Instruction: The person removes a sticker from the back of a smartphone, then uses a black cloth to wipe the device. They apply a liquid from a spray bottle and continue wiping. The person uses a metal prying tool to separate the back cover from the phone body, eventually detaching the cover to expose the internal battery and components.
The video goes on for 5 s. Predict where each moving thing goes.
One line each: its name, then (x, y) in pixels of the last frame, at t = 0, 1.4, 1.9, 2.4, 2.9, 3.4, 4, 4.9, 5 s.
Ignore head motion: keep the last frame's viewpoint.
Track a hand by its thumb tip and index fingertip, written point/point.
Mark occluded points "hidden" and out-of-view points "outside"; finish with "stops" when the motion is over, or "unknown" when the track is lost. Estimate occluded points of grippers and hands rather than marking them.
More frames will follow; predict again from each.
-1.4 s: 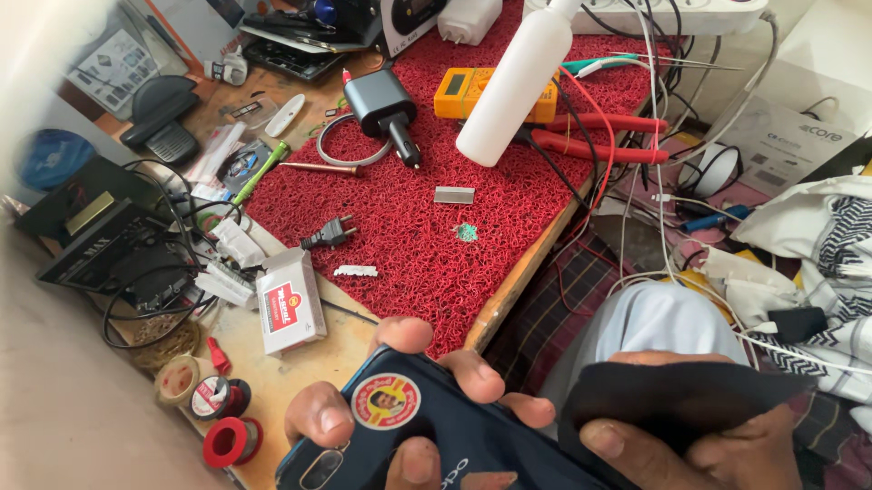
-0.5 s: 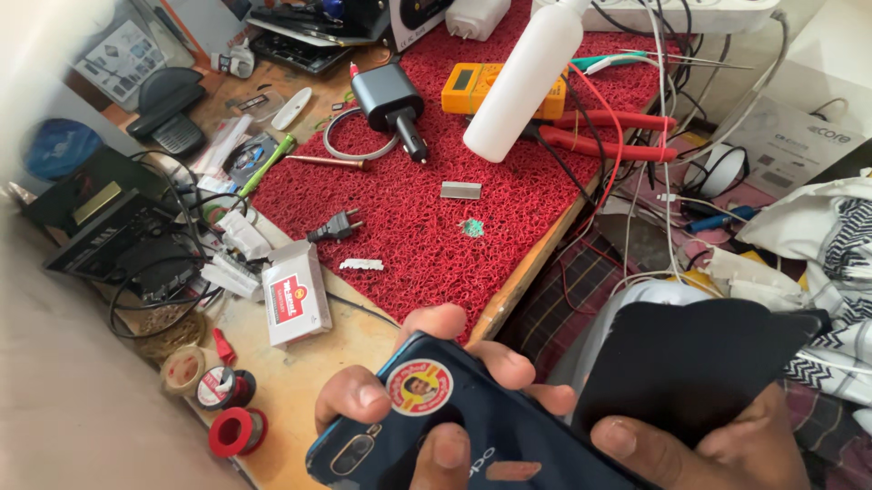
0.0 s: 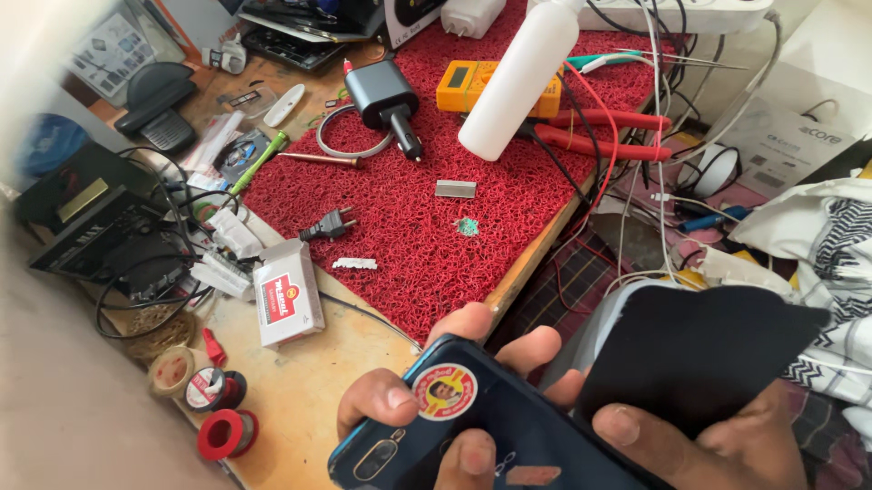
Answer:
Oppo smartphone body: (490, 438) (559, 449) (614, 449) (551, 430) (338, 421) (277, 402) (288, 401) (280, 431) (278, 436)
dark blue phone back cover: (493, 442) (562, 452) (617, 451) (554, 433) (338, 420) (278, 400) (305, 327) (388, 263) (397, 259)
thin black rectangular sheet: (695, 361) (730, 341) (718, 291) (644, 269) (342, 194) (175, 246) stops
left hand: (488, 422)/(417, 397) (533, 406)/(510, 339) (607, 457)/(573, 397) (527, 403)/(495, 331) (151, 445)/(199, 342) (107, 451)/(154, 345) (122, 433)/(160, 329) (110, 454)/(159, 343) (104, 463)/(155, 348)
right hand: (610, 420)/(634, 366) (635, 388)/(663, 346) (648, 355)/(657, 312) (594, 274)/(598, 228) (338, 229)/(345, 116) (383, 482)/(313, 368) (414, 387)/(351, 324) (470, 229)/(418, 260) (478, 220)/(428, 251)

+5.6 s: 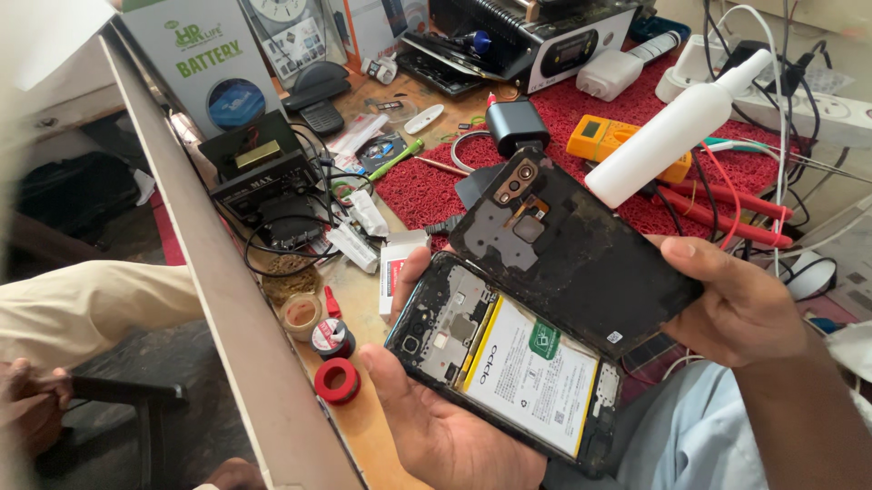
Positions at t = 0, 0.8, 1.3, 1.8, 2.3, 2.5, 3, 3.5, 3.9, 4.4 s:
Oppo smartphone body: (507, 362) (506, 360) (497, 357) (491, 364) (484, 375) (490, 381) (497, 382) (509, 386) (495, 382) (484, 386)
dark blue phone back cover: (575, 256) (579, 255) (558, 262) (549, 264) (519, 165) (501, 194) (477, 198) (481, 196) (513, 190) (503, 154)
left hand: (360, 353)/(422, 251) (365, 348)/(435, 247) (367, 341)/(427, 253) (356, 343)/(417, 259) (350, 353)/(411, 271) (354, 355)/(420, 273) (360, 353)/(433, 271) (367, 354)/(442, 273) (363, 362)/(435, 275) (352, 366)/(416, 281)
right hand: (677, 244)/(604, 255) (680, 243)/(629, 261) (627, 278)/(591, 269) (613, 279)/(584, 269) (553, 190)/(540, 176) (516, 189)/(499, 166) (491, 237)/(493, 200) (492, 236)/(490, 198) (513, 197)/(511, 181) (549, 141)/(554, 147)

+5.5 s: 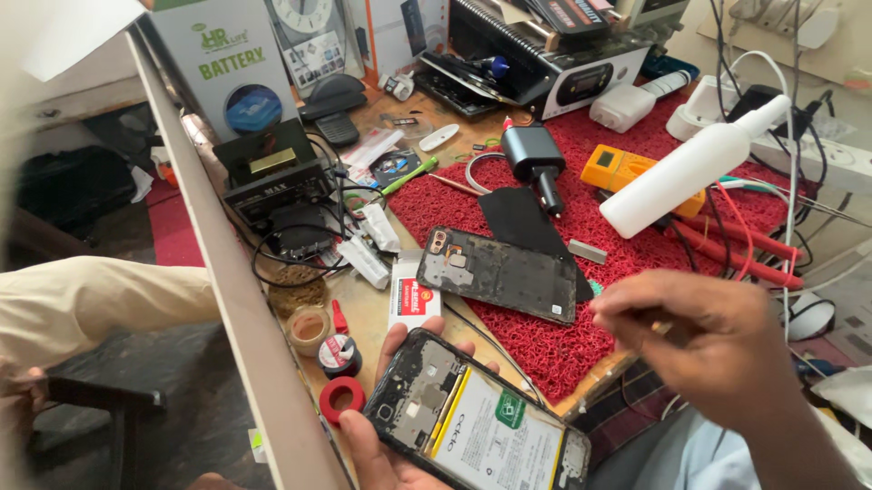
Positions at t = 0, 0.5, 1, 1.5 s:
Oppo smartphone body: (477, 422) (481, 415) (493, 414) (502, 407)
left hand: (339, 410)/(404, 330) (342, 402)/(408, 320) (364, 392)/(432, 308) (368, 387)/(435, 304)
right hand: (610, 318)/(604, 296) (596, 351)/(627, 350) (545, 425)/(517, 415) (552, 407)/(519, 401)

